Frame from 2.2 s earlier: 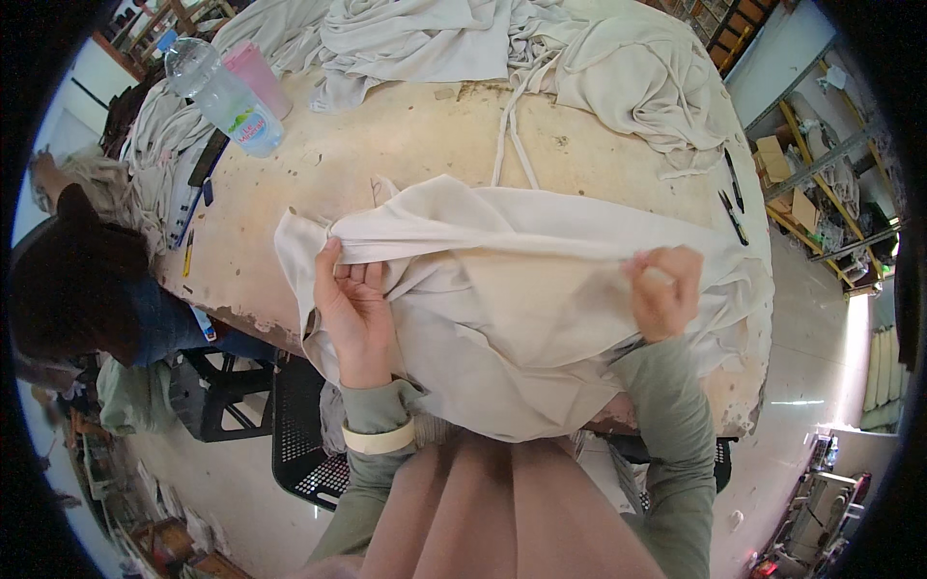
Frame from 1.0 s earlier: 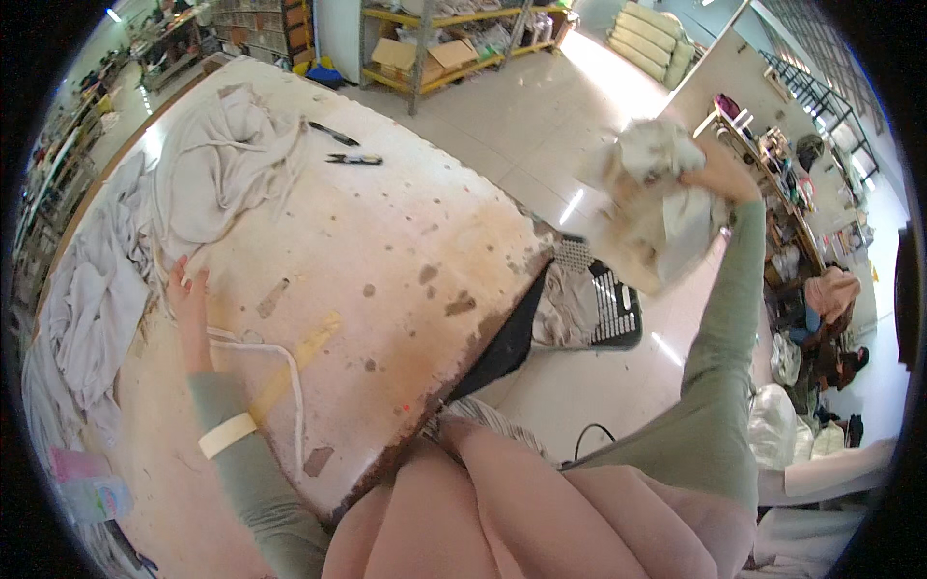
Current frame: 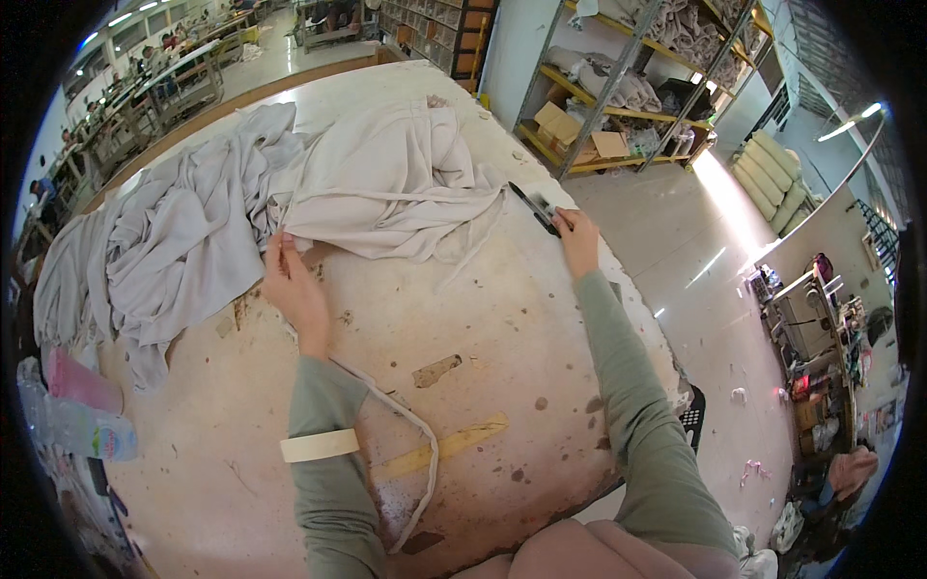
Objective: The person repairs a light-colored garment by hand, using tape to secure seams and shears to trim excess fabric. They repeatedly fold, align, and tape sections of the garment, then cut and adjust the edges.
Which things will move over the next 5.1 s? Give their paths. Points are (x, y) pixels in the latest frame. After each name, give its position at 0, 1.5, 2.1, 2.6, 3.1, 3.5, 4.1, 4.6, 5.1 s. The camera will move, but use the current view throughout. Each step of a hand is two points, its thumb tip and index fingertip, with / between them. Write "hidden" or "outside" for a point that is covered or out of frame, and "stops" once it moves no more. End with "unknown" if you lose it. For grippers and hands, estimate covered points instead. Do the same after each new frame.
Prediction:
cream garment with elastic waistband and ties: (398, 181) (387, 370) (463, 411) (577, 399) (498, 447) (494, 451) (427, 472) (421, 508) (184, 257)
cream garment with ties: hidden (248, 522) (300, 364) (241, 403) (268, 187) (361, 218) stops
left hand: (285, 240)/(284, 230) outside/(475, 560) (235, 423)/(231, 379) (201, 427)/(171, 400) (193, 180)/(195, 152) (454, 439)/(450, 359) (145, 545)/(126, 512) (262, 542)/(248, 514) unknown
right hand: (557, 215)/(559, 209) (440, 293)/(417, 265) (589, 311)/(591, 281) (617, 320)/(616, 265) (454, 481)/(428, 448) (460, 350)/(447, 333) (564, 357)/(556, 311) (538, 447)/(522, 396) (612, 123)/(603, 52)

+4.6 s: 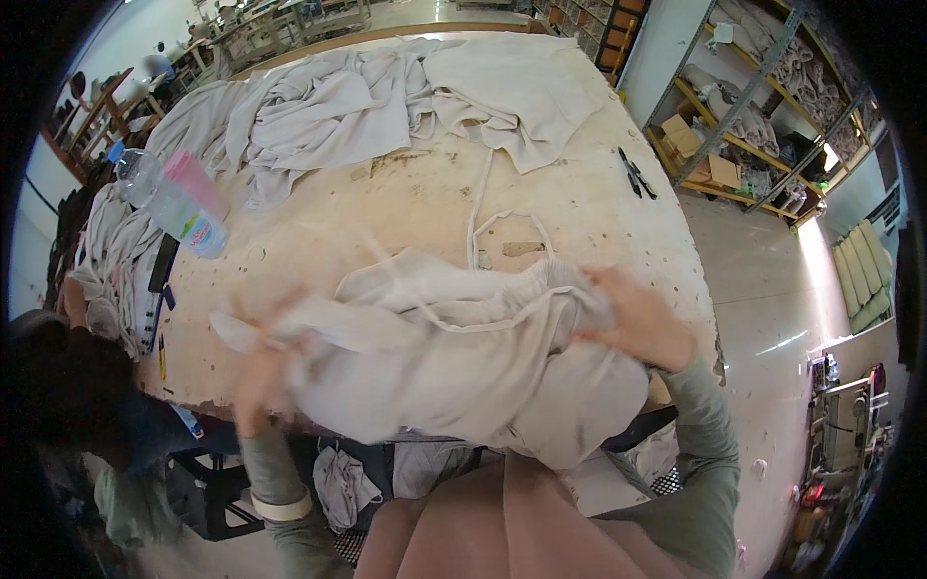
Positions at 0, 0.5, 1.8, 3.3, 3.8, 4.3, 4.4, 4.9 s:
cream garment with elastic waistband and ties: (463, 355) (387, 70) (445, 261) (421, 263) (425, 288) (430, 282) (429, 283) (445, 336)
left hand: (306, 335)/(307, 312) (140, 201)/(118, 172) (520, 363)/(550, 354) (297, 379)/(301, 366) (265, 408)/(277, 382) (307, 410)/(302, 398) (307, 412)/(300, 399) (279, 487)/(271, 449)
right hand: (583, 330)/(584, 278) (670, 75)/(659, 31) (632, 257)/(615, 246) (704, 251)/(692, 245) (706, 265)/(713, 255) (724, 245)/(715, 243) (729, 246)/(719, 244) (784, 285)/(776, 270)

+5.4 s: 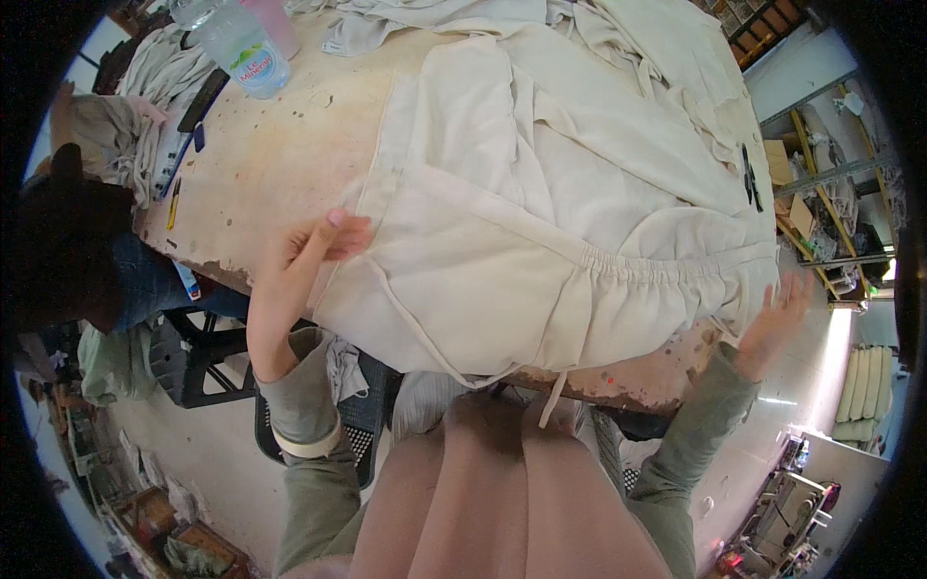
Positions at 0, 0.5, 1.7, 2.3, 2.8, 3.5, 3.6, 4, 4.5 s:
cream garment with elastic waistband and ties: (550, 217) (535, 220) (567, 156) (594, 169) (611, 180) (628, 188) (623, 189) (609, 176) (633, 173)
left hand: (340, 215)/(361, 226) (448, 315)/(421, 228) (244, 159)/(234, 147) (536, 238)/(549, 224) (559, 259)/(571, 247) (441, 315)/(433, 300) (426, 309)/(412, 288) (386, 165)/(371, 139) (632, 206)/(616, 201)
right hand: (804, 287)/(807, 268) (548, 249)/(554, 213) (677, 345)/(663, 311) (613, 288)/(602, 247) (617, 249)/(616, 216) (778, 192)/(771, 181) (770, 195)/(764, 184) (718, 184)/(706, 173) (692, 234)/(676, 232)

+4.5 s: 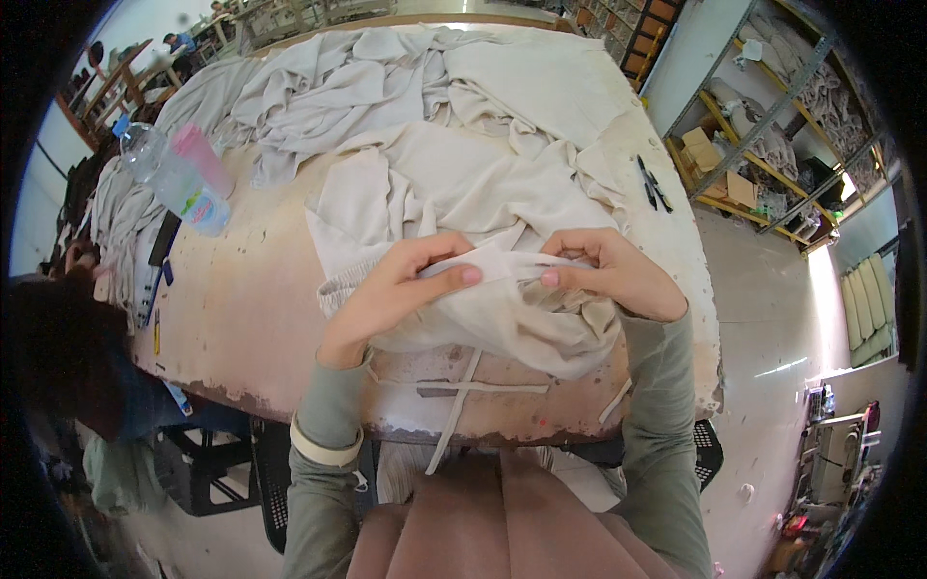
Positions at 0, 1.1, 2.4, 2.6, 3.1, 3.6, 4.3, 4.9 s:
cream garment with elastic waistband and ties: (478, 246) (412, 256) (455, 356) (464, 349) (465, 328) (478, 327) (470, 335) (484, 327)
left hand: (479, 275)/(474, 273) (142, 307)/(150, 294) (221, 377)/(229, 361) (279, 371)/(289, 365) (345, 356)/(343, 361) (258, 320)/(265, 329) (214, 340)/(222, 335) (220, 342)/(227, 337)
right hand: (546, 276)/(541, 278) (624, 212)/(617, 239) (731, 203)/(735, 197) (685, 188)/(693, 170) (366, 377)/(375, 370) (481, 328)/(474, 319) (619, 288)/(613, 288) (602, 281)/(600, 236)

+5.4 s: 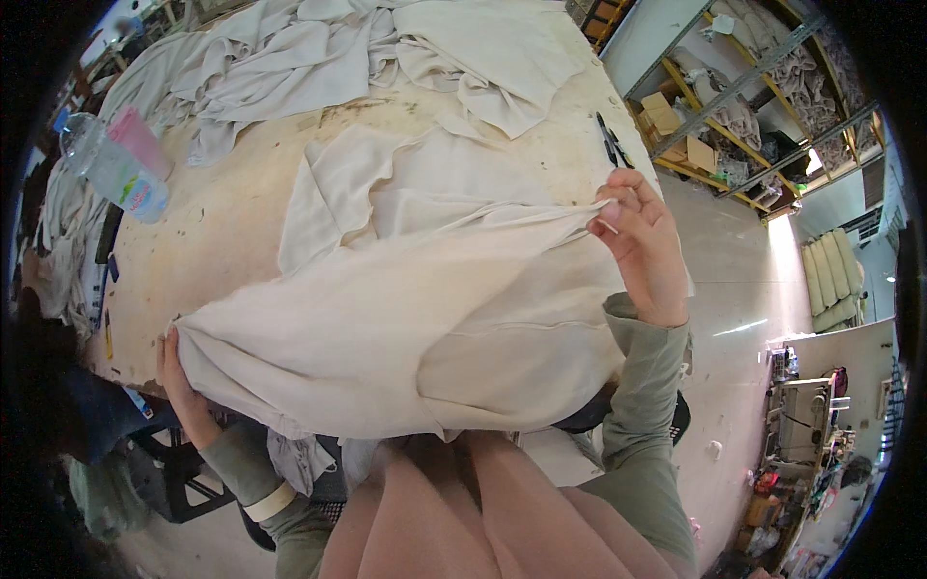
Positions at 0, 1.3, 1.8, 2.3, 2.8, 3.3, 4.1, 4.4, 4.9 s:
cream garment with elastic waistband and ties: (435, 289) (447, 255) (449, 254) (450, 252) (450, 259) (457, 248) (444, 257) (444, 245) (445, 246)
black thread snips: (620, 149) (620, 149) (620, 149) (620, 149) (620, 149) (620, 149) (632, 154) (518, 250) (502, 258)
left hand: (168, 326)/(175, 324) (426, 275)/(430, 280) (424, 274)/(427, 281) (430, 281)/(428, 279) (434, 284)/(434, 285) (441, 285)/(440, 282) (408, 270)/(417, 261) (435, 283)/(430, 252) (437, 282)/(439, 265)
right hand: (604, 212)/(605, 174) (448, 274)/(455, 261) (444, 285)/(451, 269) (444, 288)/(449, 265) (465, 254)/(459, 249) (449, 272)/(450, 265) (621, 173)/(619, 177) (489, 232)/(482, 259) (461, 273)/(458, 282)

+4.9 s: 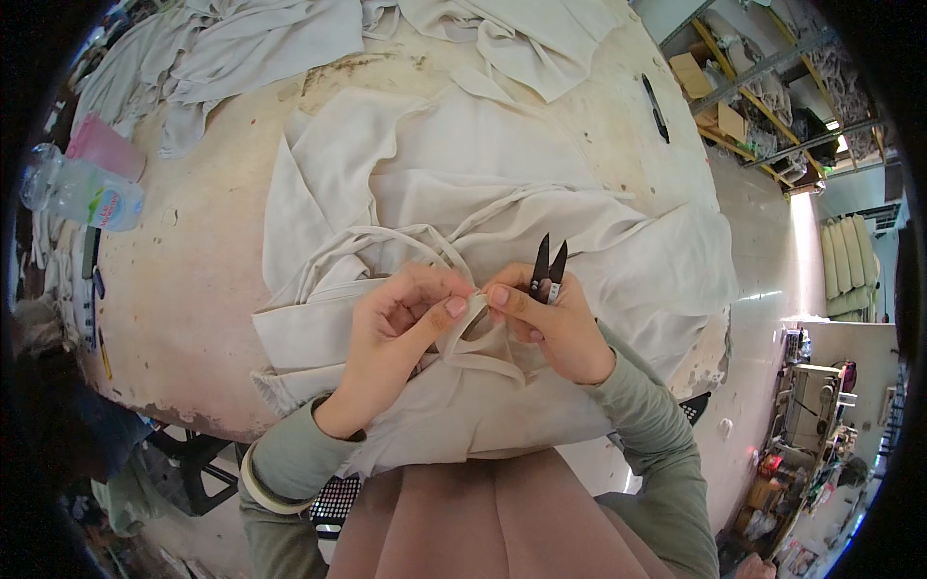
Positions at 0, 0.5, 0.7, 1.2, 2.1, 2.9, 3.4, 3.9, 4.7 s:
black thread snips: (547, 275) (543, 336) (524, 329) (548, 293) (509, 303) stops
left hand: (462, 305)/(463, 280) (462, 318)/(467, 293) (467, 323)/(472, 298) (455, 316)/(457, 290) (453, 312)/(455, 286) stops
right hand: (492, 291)/(488, 298) (490, 320)/(495, 301) (480, 316)/(484, 291) (505, 296)/(524, 254) (495, 314)/(521, 293) stops

